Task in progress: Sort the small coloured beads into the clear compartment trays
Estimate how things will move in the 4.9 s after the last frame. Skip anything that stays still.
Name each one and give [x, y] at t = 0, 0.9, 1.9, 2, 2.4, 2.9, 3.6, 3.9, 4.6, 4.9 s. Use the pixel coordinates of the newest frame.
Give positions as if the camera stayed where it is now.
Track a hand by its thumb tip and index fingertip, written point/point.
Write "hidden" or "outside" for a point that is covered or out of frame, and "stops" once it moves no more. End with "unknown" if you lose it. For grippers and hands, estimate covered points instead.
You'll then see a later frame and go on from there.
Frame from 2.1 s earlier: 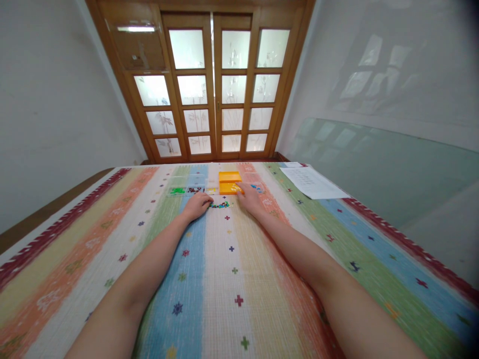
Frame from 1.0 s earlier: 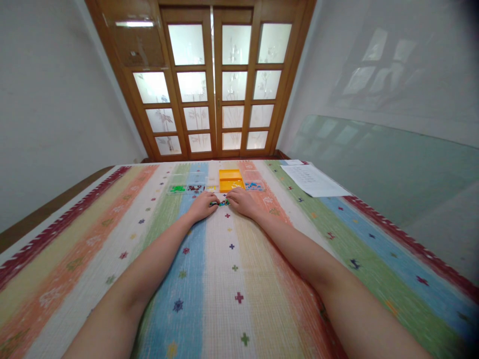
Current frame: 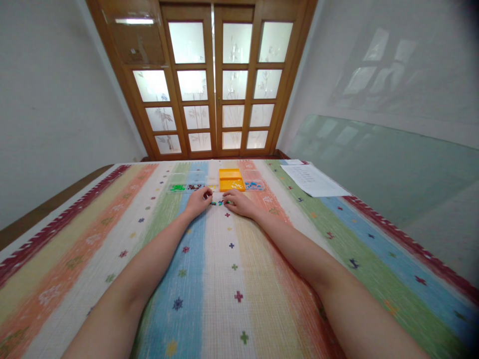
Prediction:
dark bead: [210, 194] [190, 185] hidden hidden hidden hidden hidden hidden hidden hidden
blue bead: hidden [227, 196] [249, 181] [250, 181] [255, 180] [257, 179] hidden hidden hidden hidden
left hand: [211, 198]/[213, 197] [190, 186]/[192, 182] [200, 196]/[200, 185] [200, 196]/[199, 185] [200, 196]/[199, 185] [198, 194]/[199, 184] [214, 204]/[217, 205] stops
right hand: [227, 205]/[223, 206] [230, 197]/[227, 199] [251, 184]/[247, 183] [252, 184]/[249, 182] [258, 183]/[253, 180] [260, 182]/[256, 179] [242, 190]/[237, 189] [240, 191]/[236, 190] [237, 193]/[233, 193] [232, 197]/[229, 197]

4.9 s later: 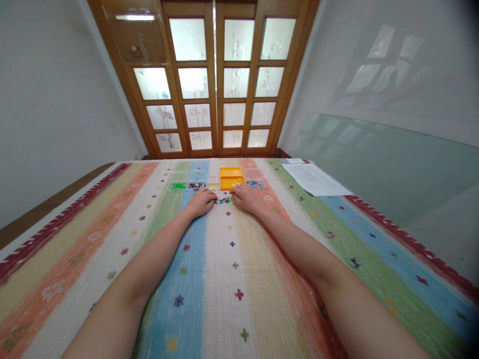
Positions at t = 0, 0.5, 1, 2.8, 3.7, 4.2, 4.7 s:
right hand: [233, 195]/[230, 195] [222, 208]/[215, 203] [222, 206]/[220, 208] [245, 186]/[244, 182] [225, 201]/[221, 200] [225, 204]/[220, 204] [224, 205]/[220, 205]

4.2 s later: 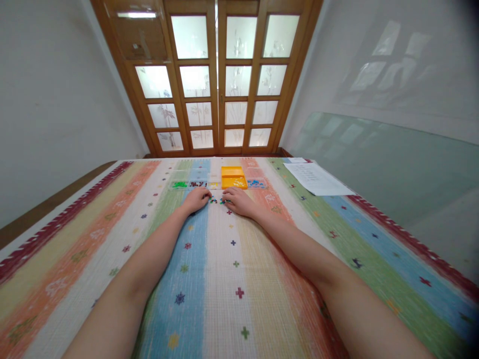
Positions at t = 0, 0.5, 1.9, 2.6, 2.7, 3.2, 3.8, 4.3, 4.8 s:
green bead: hidden [211, 197] [205, 189] [200, 184] [196, 184] [181, 181] hidden hidden hidden
blue bead: hidden [223, 202] [246, 182] [261, 177] [259, 178] hidden hidden hidden hidden
left hand: [208, 198]/[212, 199] [210, 199]/[212, 200] [205, 195]/[206, 195] [199, 189]/[200, 187] [195, 187]/[196, 184] [180, 183]/[180, 179] [207, 199]/[208, 199] [211, 204]/[213, 203] [213, 206]/[215, 204]
right hand: [226, 203]/[222, 203] [225, 203]/[221, 204] [248, 185]/[243, 183] [265, 179]/[261, 177] [262, 180]/[258, 178] [251, 183]/[246, 182] [247, 185]/[243, 184] [236, 192]/[232, 192] [226, 203]/[220, 202]

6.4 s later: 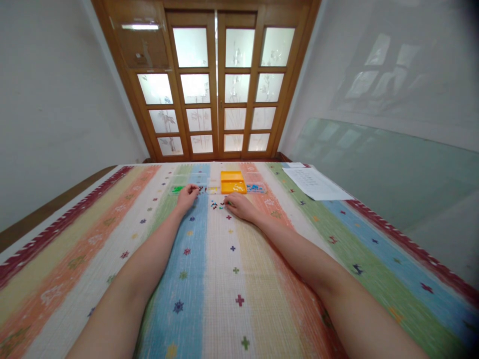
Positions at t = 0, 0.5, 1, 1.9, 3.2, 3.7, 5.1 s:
green bead: [198, 188] [178, 185] hidden hidden hidden hidden hidden
blue bead: [225, 202] [228, 198] [238, 190] [253, 184] hidden hidden hidden
green bead: hidden hidden hidden [220, 207] [186, 186] [177, 186] hidden
blue bead: hidden hidden hidden hidden [223, 206] [232, 193] hidden
left hand: [198, 191]/[199, 190] [178, 187]/[179, 183] [181, 188]/[181, 181] [219, 210]/[222, 209] [189, 186]/[187, 185] [178, 187]/[174, 181] [212, 204]/[216, 204]
right hand: [227, 206]/[225, 206] [230, 201]/[227, 201] [240, 193]/[238, 192] [254, 186]/[252, 185] [225, 207]/[223, 208] [235, 197]/[232, 198] [240, 194]/[236, 193]

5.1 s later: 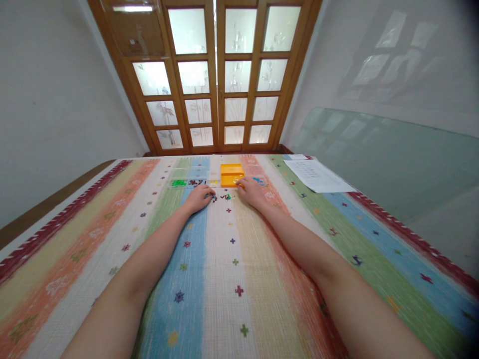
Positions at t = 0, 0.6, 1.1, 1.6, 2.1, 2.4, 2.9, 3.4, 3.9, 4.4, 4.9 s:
dark bead: hidden [215, 197] [211, 190] [206, 186] [201, 182] [194, 180] hidden hidden hidden hidden hidden
blue bead: hidden hidden hidden hidden hidden [222, 197] [226, 195] [239, 182] [252, 178] hidden hidden
left hand: [212, 198]/[217, 197] [215, 200]/[218, 200] [212, 193]/[212, 194] [206, 190]/[207, 190] [202, 184]/[201, 185] [195, 182]/[194, 179] [190, 180]/[191, 178] [189, 181]/[191, 179] [192, 182]/[192, 176] [212, 196]/[216, 195] [216, 199]/[218, 199]
right hand: [240, 187]/[236, 186] [231, 195]/[227, 195] [222, 203]/[217, 199] [221, 204]/[215, 201] [224, 201]/[221, 202] [225, 200]/[222, 201] [229, 197]/[226, 198] [242, 185]/[237, 183] [255, 182]/[251, 176] [249, 183]/[245, 179] [231, 193]/[227, 192]

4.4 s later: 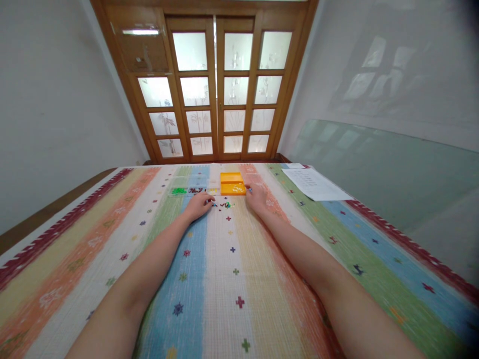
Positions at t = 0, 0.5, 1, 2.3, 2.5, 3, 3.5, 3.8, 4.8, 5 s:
dark bead: hidden [215, 205] [205, 192] [204, 191] hidden hidden hidden hidden hidden hidden
dark bead: hidden hidden hidden hidden hidden [214, 205] [212, 205] [211, 204] [196, 189] hidden
left hand: [212, 204]/[216, 203] [215, 206]/[218, 207] [205, 195]/[206, 194] [202, 195]/[206, 192] [206, 198]/[210, 197] [212, 205]/[216, 206] [210, 207]/[213, 207] [210, 205]/[212, 206] [195, 192]/[197, 186] [196, 193]/[196, 184]
right hand: [248, 191]/[244, 186] [230, 200]/[226, 199] [218, 214]/[211, 210] [241, 188]/[236, 186] [248, 187]/[244, 184] [236, 194]/[232, 191] [220, 211]/[214, 210] stops

